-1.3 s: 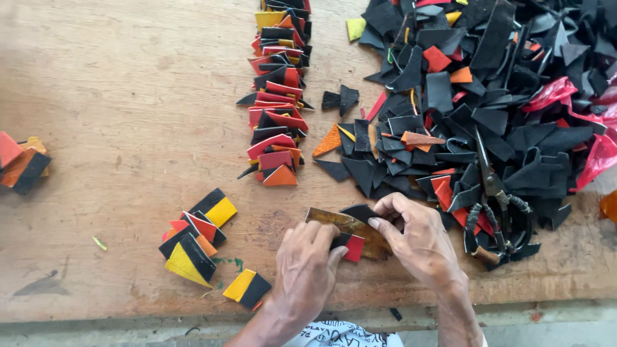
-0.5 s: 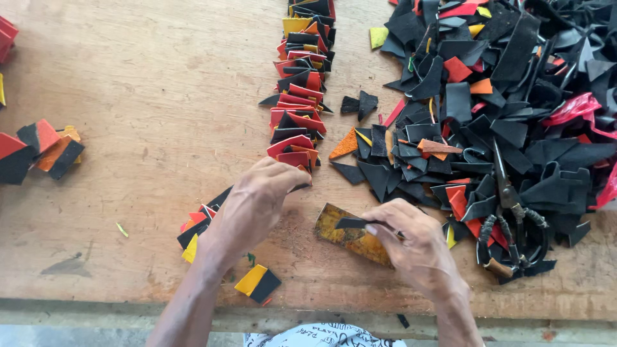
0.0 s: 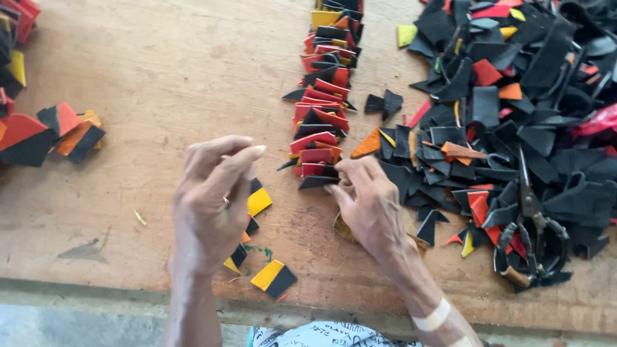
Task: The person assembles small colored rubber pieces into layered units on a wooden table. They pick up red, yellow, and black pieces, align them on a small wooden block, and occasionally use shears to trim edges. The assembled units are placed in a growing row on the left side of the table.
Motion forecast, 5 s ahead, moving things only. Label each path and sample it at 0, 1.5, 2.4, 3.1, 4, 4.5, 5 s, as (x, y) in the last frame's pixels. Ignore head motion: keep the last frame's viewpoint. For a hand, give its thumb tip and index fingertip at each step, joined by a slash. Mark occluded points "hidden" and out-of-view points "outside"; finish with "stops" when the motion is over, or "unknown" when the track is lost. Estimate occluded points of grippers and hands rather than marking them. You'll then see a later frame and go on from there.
stained flat wooden block: (345, 229) (385, 242) (381, 245) (389, 248) stops
left hand: (253, 169)/(260, 151) (350, 252)/(362, 202) (354, 259)/(364, 205) (356, 259)/(369, 208) (355, 257)/(369, 211) (355, 260)/(367, 212) (353, 259)/(365, 214)
right hand: (326, 191)/(335, 169) (391, 272)/(406, 228) (390, 280)/(412, 240) (519, 245)/(530, 237) (524, 217)/(537, 207) (500, 186)/(502, 172) (473, 168)/(483, 152)

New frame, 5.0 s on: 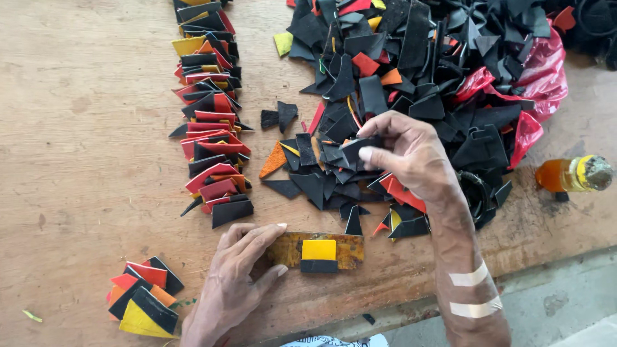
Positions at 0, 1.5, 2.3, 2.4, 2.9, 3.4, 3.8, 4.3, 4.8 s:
stained flat wooden block: (315, 250) (310, 246) (301, 252) (301, 252) (301, 252) (301, 252) (295, 252) (315, 254) (318, 249)
rectangular yellow and black rubber piece: (319, 255) (317, 255) (230, 221) (232, 217) (226, 201) stops
tapered yellow and black rubber piece: hidden (217, 303) (217, 303) (217, 303) (217, 303) (213, 301) (299, 254) (315, 253) (321, 255)
curved black rubber piece: (361, 149) (320, 232) (322, 222) (305, 228) (217, 208) (228, 217) stops
left hand: (282, 272)/(280, 225) (320, 273)/(298, 250) (213, 241)/(219, 207) (212, 229)/(220, 201) (133, 235)/(117, 217) (153, 256)/(140, 243) (231, 261)/(227, 243) (289, 274)/(284, 229) (291, 275)/(294, 248)
right hand: (362, 153)/(365, 137) (324, 242)/(328, 225) (319, 231)/(314, 215) (304, 237)/(296, 224) (217, 217)/(212, 204) (220, 296)/(220, 286) (323, 236)/(318, 218) (321, 277)/(322, 238) (331, 274)/(335, 233)

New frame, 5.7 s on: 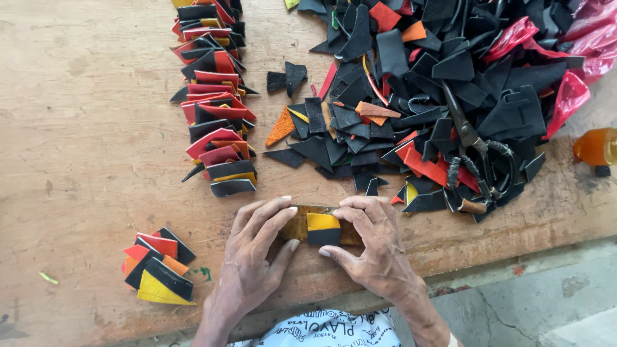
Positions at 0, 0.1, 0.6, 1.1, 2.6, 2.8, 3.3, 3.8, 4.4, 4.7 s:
stained flat wooden block: (322, 223) (322, 224) (316, 223) (316, 223) (330, 204) (325, 214) (323, 220) stops
orange triangular rubber piece: (281, 127) (281, 127) (281, 127) (282, 132) (349, 190) (347, 185) (332, 205) (327, 178) (330, 174) (330, 174)
long red rubber strip: (425, 169) (425, 169) (425, 169) (425, 169) (425, 169) (425, 169) (425, 169) (425, 169) (421, 176) (411, 183)
left hand: (293, 245)/(292, 209) (292, 246)/(291, 209) (290, 246)/(288, 211) (288, 242)/(286, 211) (310, 234)/(295, 224) (313, 252)/(297, 203) (315, 254)/(300, 210) (314, 246)/(304, 213) (308, 236)/(304, 208) (308, 236)/(304, 206)
right hand: (321, 255)/(335, 214) (321, 256)/(335, 213) (337, 202)/(328, 186) (303, 135)/(287, 125) (362, 192)/(355, 180) (358, 188)/(353, 174) (341, 201)/(340, 188) (338, 180)/(339, 165) (424, 181)/(430, 166) (404, 187)/(421, 167)

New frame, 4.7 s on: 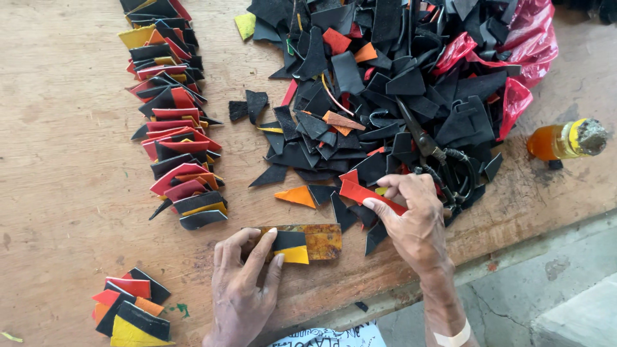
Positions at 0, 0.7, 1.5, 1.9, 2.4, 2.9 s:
tapered yellow and black rubber piece: (291, 247) (288, 246) (282, 248) (282, 248) (289, 259) (289, 250)
long red rubber strip: (371, 198) (354, 193) stops
brown wedge-shaped scrap: (343, 121) (343, 121) (343, 132) (342, 138) stops
pointed black rubber scrap: hidden hidden hidden hidden (308, 126) (352, 162)
left hand: (279, 261)/(272, 231) (276, 260)/(267, 231) (257, 253)/(251, 230) (258, 256)/(251, 233) (281, 271)/(280, 238) (287, 260)/(286, 232)
right hand: (367, 202)/(380, 181) (344, 159)/(352, 134) (331, 121)/(336, 97) (348, 154)/(348, 128) (314, 135)/(321, 113) (355, 158)/(353, 151)

